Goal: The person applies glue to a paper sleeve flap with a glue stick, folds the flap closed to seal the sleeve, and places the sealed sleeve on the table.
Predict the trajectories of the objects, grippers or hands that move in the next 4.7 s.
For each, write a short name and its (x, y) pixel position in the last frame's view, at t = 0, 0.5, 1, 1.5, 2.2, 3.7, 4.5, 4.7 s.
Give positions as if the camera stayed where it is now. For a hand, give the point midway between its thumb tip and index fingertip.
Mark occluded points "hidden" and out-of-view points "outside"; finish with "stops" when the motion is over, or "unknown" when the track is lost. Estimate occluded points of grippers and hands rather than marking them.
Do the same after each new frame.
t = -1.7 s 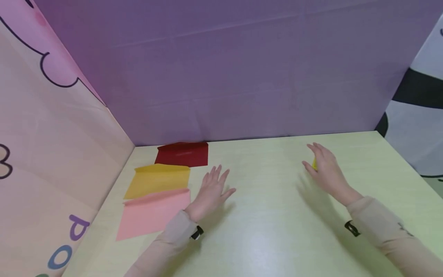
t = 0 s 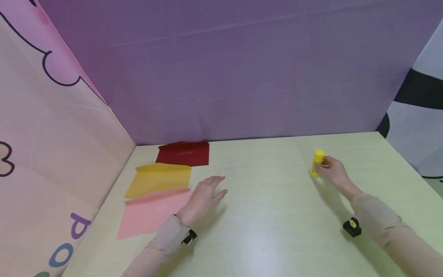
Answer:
yellow glue stick: (316, 167) (307, 167) (295, 171) (282, 182) (273, 194) (266, 198) (270, 192) (272, 194)
yellow glue stick cap: (319, 155) (304, 156) (284, 164) (267, 179) (257, 193) (251, 197) (236, 186) (229, 182)
left hand: (227, 184) (233, 184) (241, 186) (249, 189) (254, 193) (252, 198) (239, 186) (234, 182)
right hand: (317, 163) (305, 164) (291, 171) (278, 183) (269, 196) (265, 199) (269, 194) (268, 194)

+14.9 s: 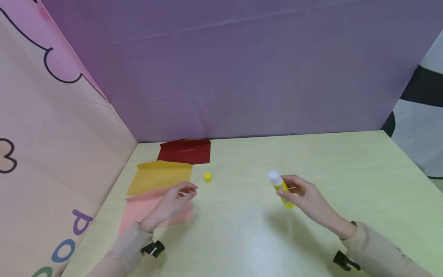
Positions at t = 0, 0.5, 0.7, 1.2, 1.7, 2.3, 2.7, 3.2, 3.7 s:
yellow glue stick: (282, 190) (289, 188) (291, 189) stops
pink paper envelope: (151, 206) (151, 206) (151, 206) (157, 211) (159, 211) (170, 210) (190, 204) (217, 200) (240, 196)
left hand: (198, 191) (173, 184) (166, 186) (152, 195) (149, 196) (157, 191) (176, 186) (205, 181) (229, 176)
right hand: (279, 185) (285, 188) (286, 189) stops

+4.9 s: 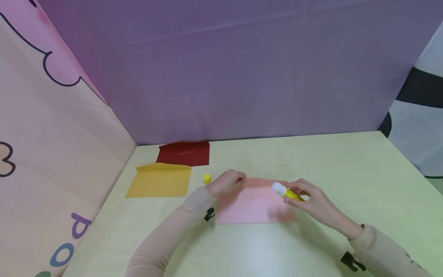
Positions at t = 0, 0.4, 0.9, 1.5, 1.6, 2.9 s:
yellow glue stick: (289, 193) (287, 193) (283, 192) (281, 195) (279, 194) (262, 183)
left hand: (247, 182) (246, 182) (242, 192) (238, 200) (237, 200) unknown
right hand: (285, 192) (283, 192) (279, 192) (279, 197) (279, 197) (258, 184)

